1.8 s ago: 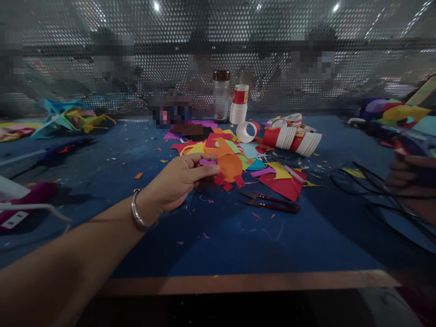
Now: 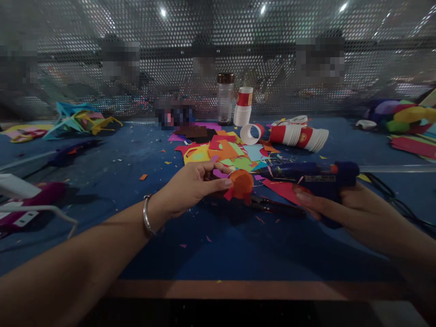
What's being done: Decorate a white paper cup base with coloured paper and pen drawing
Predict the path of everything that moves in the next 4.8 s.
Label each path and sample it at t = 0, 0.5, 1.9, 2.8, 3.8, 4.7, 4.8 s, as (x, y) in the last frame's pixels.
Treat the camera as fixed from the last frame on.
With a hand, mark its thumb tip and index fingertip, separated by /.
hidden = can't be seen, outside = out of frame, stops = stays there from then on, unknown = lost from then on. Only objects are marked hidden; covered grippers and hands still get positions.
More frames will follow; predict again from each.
paper cup base with orange cover and coloured tabs: (240, 184) (241, 185) (241, 185) (241, 186) (245, 197) stops
dark blue hot glue gun: (320, 182) (319, 184) (318, 185) (325, 184) (316, 191) (320, 191) (321, 190)
left hand: (239, 187)/(233, 177) (238, 186)/(234, 178) (238, 186)/(235, 178) (236, 185)/(234, 182) (239, 189)/(240, 191) stops
right hand: (293, 192)/(320, 220) (292, 195)/(316, 221) (292, 195)/(322, 225) (295, 197)/(315, 223) (289, 205)/(282, 210) (290, 204)/(290, 213) (291, 203)/(298, 218)

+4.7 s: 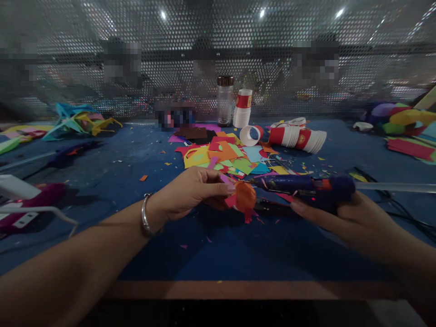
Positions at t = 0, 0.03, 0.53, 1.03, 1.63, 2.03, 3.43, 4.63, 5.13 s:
paper cup base with orange cover and coloured tabs: (245, 197) (245, 197) (241, 189) (237, 186) (240, 189) (241, 188) (246, 190) (220, 166) (215, 159)
dark blue hot glue gun: (317, 192) (319, 191) (364, 161) (364, 163) (359, 156) (348, 164) (345, 171) stops
left hand: (239, 190)/(238, 193) (239, 190)/(237, 194) (233, 183)/(232, 186) (229, 179)/(226, 168) (231, 181)/(226, 170) (235, 182)/(226, 168) (245, 183)/(231, 181) (218, 160)/(208, 160) (213, 156)/(202, 155)
right hand: (289, 205)/(289, 214) (290, 204)/(296, 218) (328, 171)/(343, 196) (341, 165)/(345, 179) (341, 154)/(341, 161) (338, 152)/(350, 161) (251, 194)/(246, 186) (245, 185)/(241, 186) (226, 185)/(226, 185)

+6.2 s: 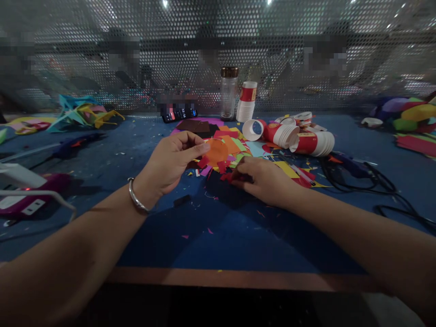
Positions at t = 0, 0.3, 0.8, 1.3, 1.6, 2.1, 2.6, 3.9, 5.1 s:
paper cup base with orange cover and coloured tabs: (216, 152) (217, 155) (224, 174) (226, 174) (229, 169) (230, 163) (232, 174) (235, 185) (234, 186)
small red paper piece: (230, 178) (235, 177) (241, 171) (242, 171) (245, 171) (251, 168) (248, 173) (245, 180) (244, 181)
left hand: (211, 148)/(203, 147) (211, 151)/(205, 150) (224, 167)/(214, 166) (227, 166)/(217, 166) (228, 162)/(222, 163) (230, 156)/(225, 156) (234, 167)/(227, 165) (239, 178)/(232, 175) (240, 178)/(233, 176)
right hand: (235, 181)/(234, 183) (238, 179)/(237, 183) (243, 172)/(242, 173) (243, 173)/(243, 174) (244, 172)/(248, 174) (250, 170)/(255, 171) (248, 174)/(251, 177) (249, 188)/(249, 189) (248, 190)/(249, 189)

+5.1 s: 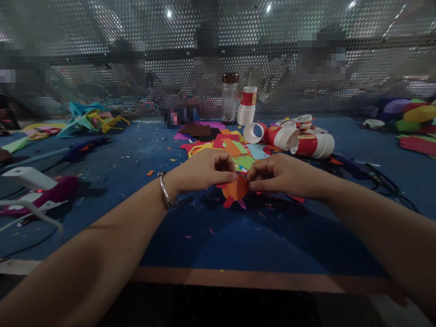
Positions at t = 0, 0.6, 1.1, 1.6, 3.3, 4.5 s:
paper cup base with orange cover and coloured tabs: (235, 187) (231, 187) (238, 197) (240, 202) (238, 161) (247, 168)
small red paper piece: (245, 183) (245, 188) (254, 199) (256, 205) hidden hidden
left hand: (240, 179)/(233, 177) (236, 179)/(231, 177) (242, 189)/(239, 187) (244, 193)/(241, 192) (240, 156)/(230, 156) (248, 160)/(238, 162)
right hand: (248, 191)/(249, 190) (252, 174)/(251, 171) (246, 189)/(245, 186) (247, 192)/(244, 189) unknown

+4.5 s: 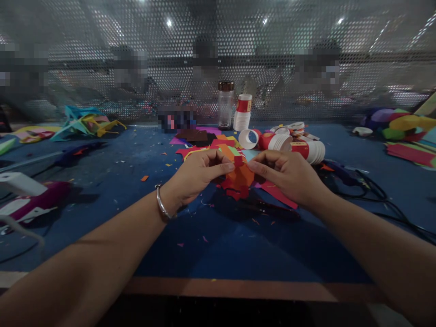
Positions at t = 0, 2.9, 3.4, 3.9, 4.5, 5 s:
paper cup base with orange cover and coloured tabs: (240, 175) (229, 166) (232, 167) (235, 167) (240, 175) (243, 178)
left hand: (241, 167)/(231, 169) (234, 160)/(218, 159) (238, 164)/(221, 161) (236, 161)/(224, 162) (240, 164)/(231, 167) (239, 175)/(237, 161)

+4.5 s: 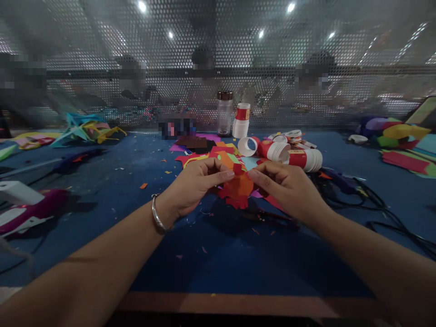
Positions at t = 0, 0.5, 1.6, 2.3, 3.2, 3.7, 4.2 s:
paper cup base with orange cover and coloured tabs: (239, 184) (242, 187) (242, 195) (243, 183) (251, 174) (251, 175) (247, 182)
left hand: (239, 174)/(230, 177) (238, 185)/(236, 171) (240, 199)/(241, 181) (237, 189)/(239, 177) (240, 187)/(252, 192) (233, 184)/(231, 156) (243, 182)/(234, 166)
right hand: (245, 172)/(254, 189) (248, 175)/(255, 187) (252, 187)/(250, 186) (255, 181)/(254, 178) (255, 172)/(259, 183) (257, 174)/(259, 180) (250, 180)/(253, 185)

